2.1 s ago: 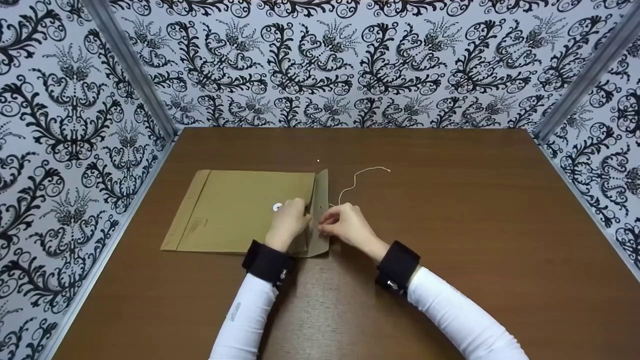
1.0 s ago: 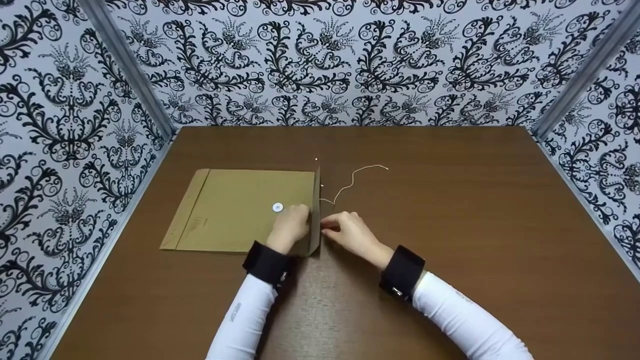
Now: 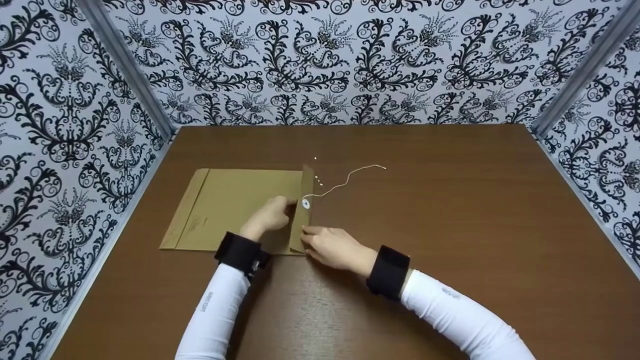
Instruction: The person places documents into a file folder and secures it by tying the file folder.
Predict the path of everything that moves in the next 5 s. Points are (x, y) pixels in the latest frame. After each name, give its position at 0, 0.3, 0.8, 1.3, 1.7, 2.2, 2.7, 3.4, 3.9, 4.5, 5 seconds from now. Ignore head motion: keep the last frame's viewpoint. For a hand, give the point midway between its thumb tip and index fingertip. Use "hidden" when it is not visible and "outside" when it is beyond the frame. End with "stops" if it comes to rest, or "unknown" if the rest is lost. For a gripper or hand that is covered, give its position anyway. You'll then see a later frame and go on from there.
brown paper file envelope: (245, 210) (244, 210) (243, 209) (243, 210) (243, 210) (244, 214) (258, 227) (299, 244) (335, 248) (361, 245) (368, 243)
left hand: (291, 212) (292, 210) (295, 199) (300, 191) (300, 185) (301, 184) (304, 187) (318, 193) (327, 197) (330, 201) (331, 203)
right hand: (306, 248) (308, 254) (309, 257) (308, 250) (308, 249) (313, 248) (332, 240) (368, 227) (382, 213) (381, 200) (379, 203)

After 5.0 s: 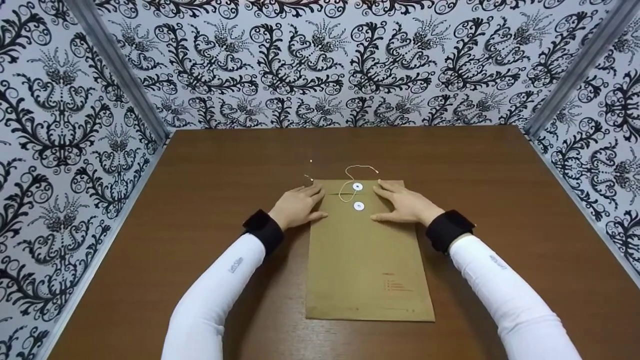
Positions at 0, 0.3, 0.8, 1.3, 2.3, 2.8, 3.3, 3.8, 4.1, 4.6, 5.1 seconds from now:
white envelope tie string: (351, 179) (351, 179) (350, 180) (349, 181) (336, 188) (331, 203) (343, 230) (360, 238) (367, 239) (375, 241) (380, 244)
left hand: (327, 206) (327, 206) (340, 203) (341, 203) (339, 209) (339, 221) (343, 243) (358, 259) (368, 259) (382, 264) (362, 238)

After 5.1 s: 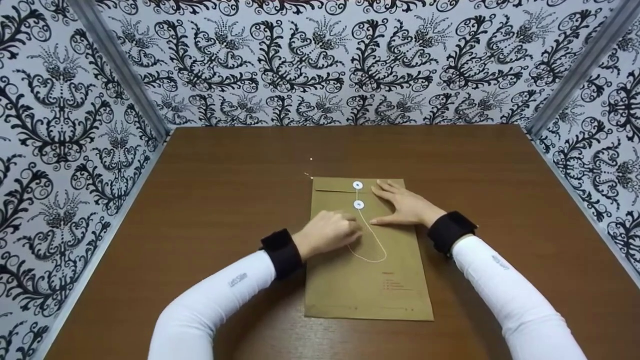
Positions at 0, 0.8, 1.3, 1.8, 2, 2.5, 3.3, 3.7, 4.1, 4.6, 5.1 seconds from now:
white envelope tie string: (379, 242) (379, 242) (379, 242) (379, 242) (379, 242) (378, 240) (378, 239) (379, 236) (381, 237) (381, 237) (388, 227)
left hand: (361, 236) (349, 209) unknown

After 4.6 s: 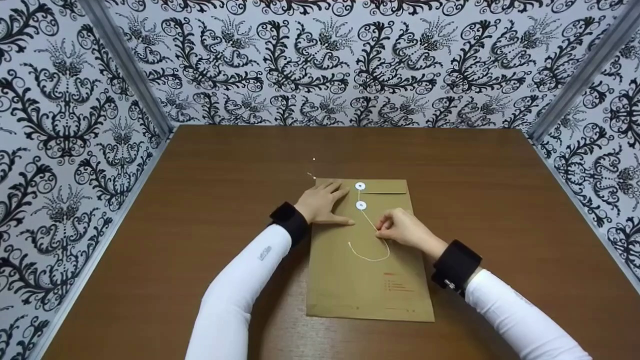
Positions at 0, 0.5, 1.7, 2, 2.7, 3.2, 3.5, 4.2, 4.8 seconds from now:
white envelope tie string: (383, 238) (390, 229) (396, 189) (392, 184) (380, 179) (373, 177) (367, 177) (358, 177) (354, 177)
right hand: (380, 236) (390, 228) (396, 191) (392, 188) (382, 181) (375, 179) (370, 179) (360, 179) (356, 179)

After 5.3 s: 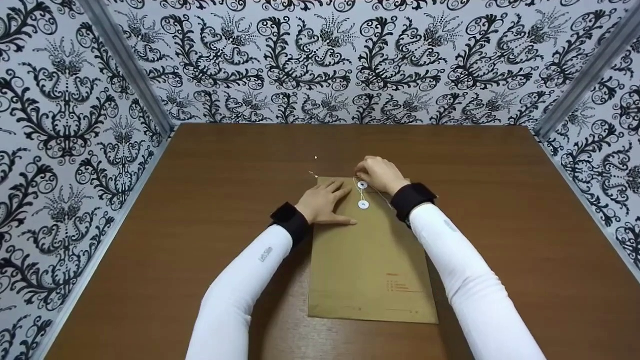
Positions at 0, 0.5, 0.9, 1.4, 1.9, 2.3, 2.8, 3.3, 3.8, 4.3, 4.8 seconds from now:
white envelope tie string: (357, 177) (357, 178) (359, 178) (359, 178) (359, 178) (359, 178) (359, 178) (360, 180) (357, 187) (352, 189) (345, 192)
right hand: (359, 177) (367, 185) (375, 195) (379, 201) stops

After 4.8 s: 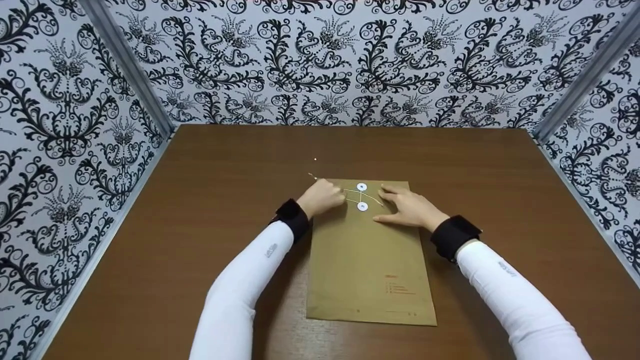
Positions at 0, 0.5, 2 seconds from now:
white envelope tie string: (344, 194) (337, 204) (352, 237)
left hand: (337, 200) (333, 210) (348, 247)

